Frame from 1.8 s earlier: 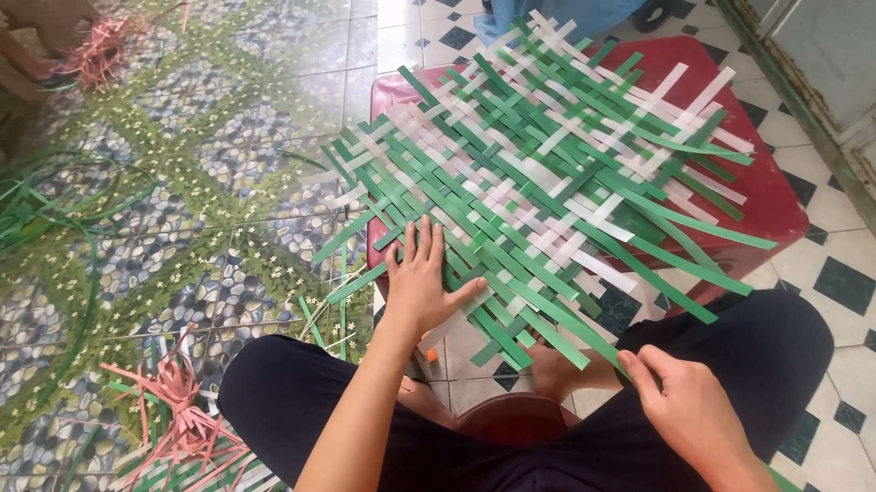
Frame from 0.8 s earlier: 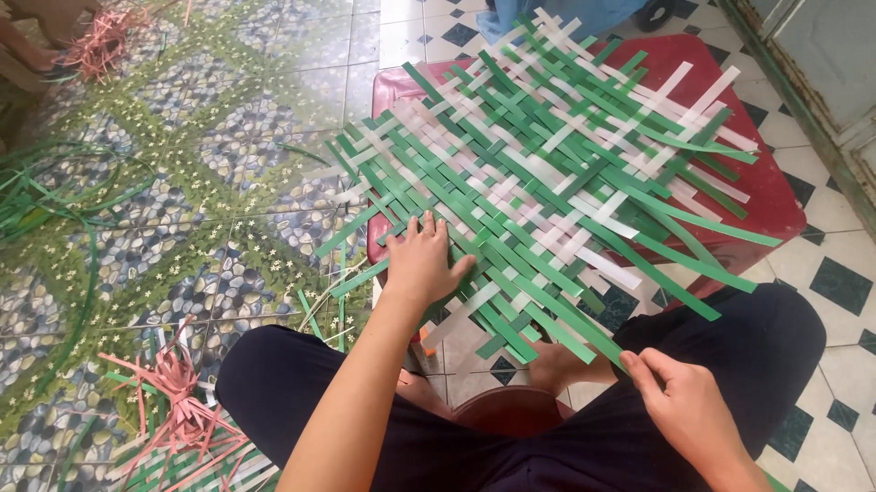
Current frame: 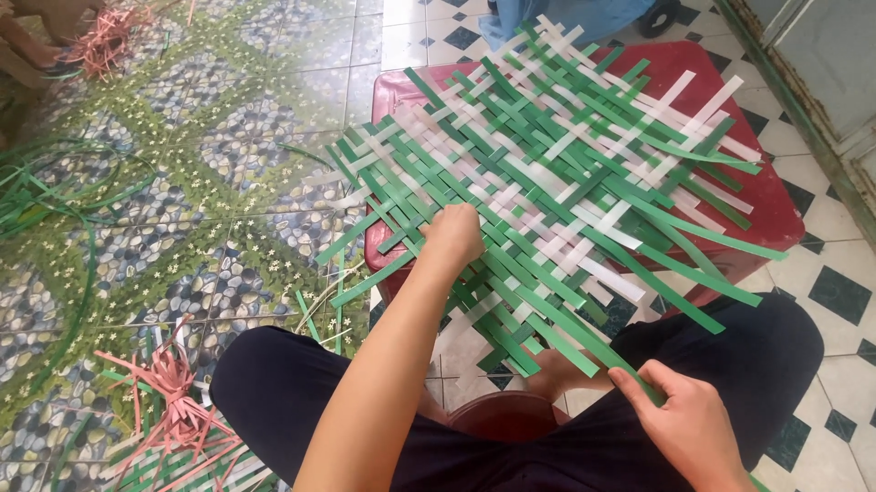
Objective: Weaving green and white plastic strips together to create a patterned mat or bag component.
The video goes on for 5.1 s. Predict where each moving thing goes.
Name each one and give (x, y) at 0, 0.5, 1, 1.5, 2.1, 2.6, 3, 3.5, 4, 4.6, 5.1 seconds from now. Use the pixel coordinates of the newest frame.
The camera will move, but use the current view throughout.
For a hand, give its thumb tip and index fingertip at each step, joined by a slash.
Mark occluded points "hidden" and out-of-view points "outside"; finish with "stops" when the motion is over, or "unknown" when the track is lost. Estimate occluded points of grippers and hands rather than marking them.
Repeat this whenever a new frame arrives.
long green plastic strip: (612, 359) (615, 359) (612, 362) (615, 354) (591, 352) (583, 340) (602, 353) (585, 334) (585, 333) (593, 338) (578, 332)
left hand: (457, 244)/(468, 240) (473, 246)/(469, 248) (459, 244)/(467, 246) (462, 240)/(462, 241) (448, 241)/(460, 240) (437, 213)/(440, 213) (469, 234)/(420, 206) (450, 222)/(422, 205) (442, 215)/(424, 207) (449, 221)/(424, 206) (433, 228)/(431, 202)
right hand: (612, 375)/(644, 405) (616, 375)/(655, 408) (616, 376)/(661, 408) (627, 370)/(674, 400) (604, 361)/(652, 397) (585, 338)/(617, 375) (634, 381)/(672, 416) (610, 346)/(652, 379) (609, 345)/(638, 377) (694, 267)/(667, 273) (455, 217)/(465, 218)

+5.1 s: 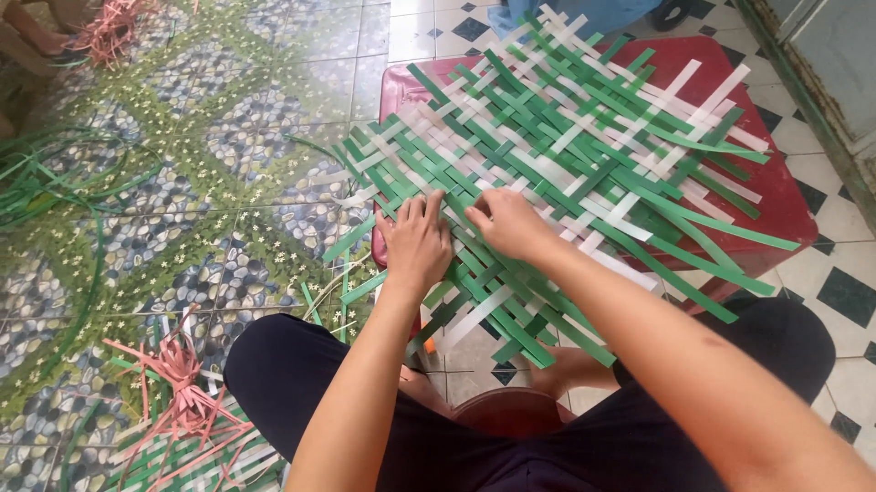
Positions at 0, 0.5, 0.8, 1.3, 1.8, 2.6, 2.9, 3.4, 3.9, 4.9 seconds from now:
long green plastic strip: (589, 328) (560, 306) (563, 311) (560, 314) (544, 301) (545, 302) (536, 295) stops
left hand: (444, 222)/(443, 195) (458, 234)/(435, 205) (485, 249)/(432, 199) (490, 256)/(432, 199) (493, 256)/(433, 199) (487, 260)/(431, 201) (488, 259)/(432, 201) (489, 257)/(433, 202) (447, 221)/(430, 204) (431, 202)/(426, 208)
right hand: (466, 211)/(476, 212) (456, 198)/(472, 206) (453, 204)/(474, 206) (456, 208)/(474, 209) (442, 205)/(471, 207) (449, 206)/(465, 212) stops

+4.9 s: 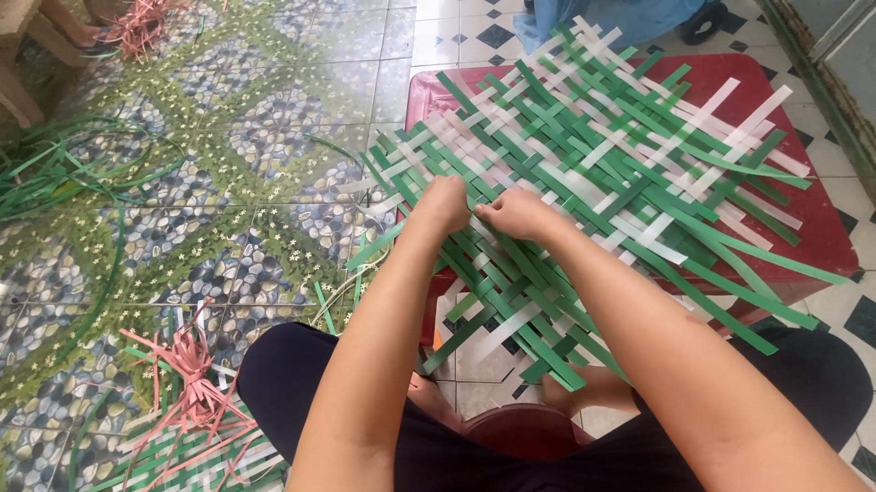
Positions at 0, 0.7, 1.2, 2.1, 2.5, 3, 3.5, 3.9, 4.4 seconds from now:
left hand: (459, 211)/(454, 217) (464, 214)/(461, 211) (425, 232)/(421, 228) (430, 248)/(423, 238) (427, 241)/(426, 236) (432, 253)/(433, 237) stops
right hand: (479, 210)/(490, 221) (485, 212)/(490, 220) (482, 219)/(486, 230) (476, 221)/(491, 225) (477, 221)/(505, 238) (474, 222)/(495, 228) (481, 232)/(504, 244) (499, 241)/(499, 237) (487, 231)/(495, 230)

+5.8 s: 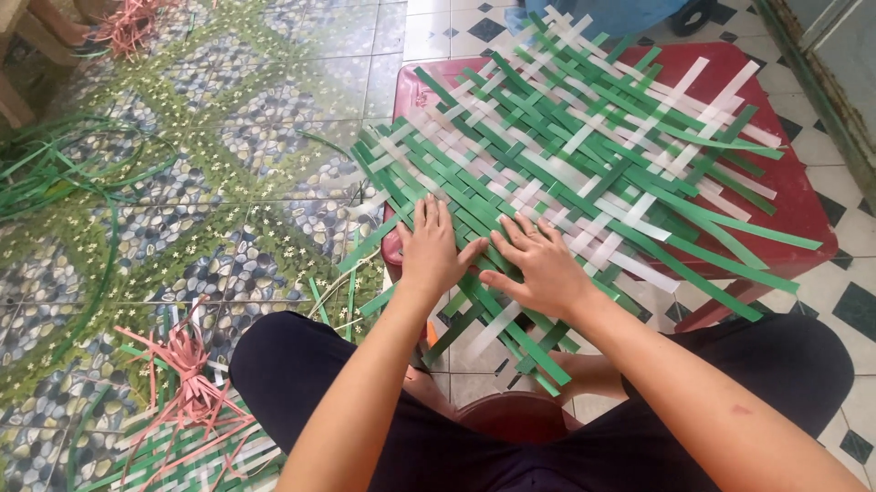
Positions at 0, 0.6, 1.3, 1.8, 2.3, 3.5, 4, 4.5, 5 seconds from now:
long green plastic strip: (550, 295) (550, 295) (565, 298) (560, 300) (558, 294) (550, 290) (545, 285) (544, 283) (539, 274)
left hand: (486, 242)/(442, 205) (482, 222)/(441, 192) (508, 233)/(440, 189) (507, 233)/(441, 190) (506, 230)/(440, 190) (507, 230)/(442, 191) (501, 227)/(441, 191) (509, 236)/(441, 193) (501, 228)/(444, 192)
right hand: (479, 280)/(491, 237) (480, 283)/(489, 231) (681, 379)/(680, 399) (684, 404)/(662, 416) (678, 406)/(660, 417) (673, 391)/(658, 409) (665, 387)/(653, 407) (668, 388)/(651, 405) (658, 380)/(643, 400)

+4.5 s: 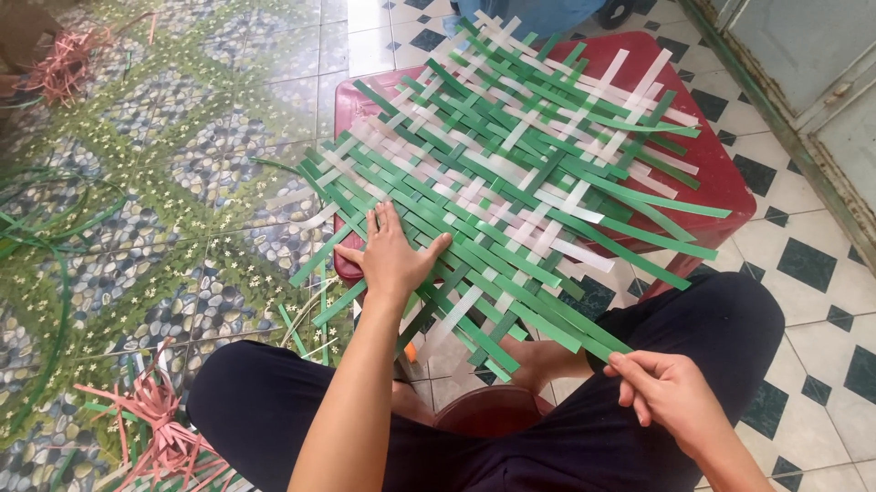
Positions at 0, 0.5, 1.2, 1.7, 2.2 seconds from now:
right hand: (612, 356)/(601, 375) (602, 350)/(592, 371) (722, 352)/(637, 381) (628, 351)/(627, 380) (626, 362)/(648, 392)

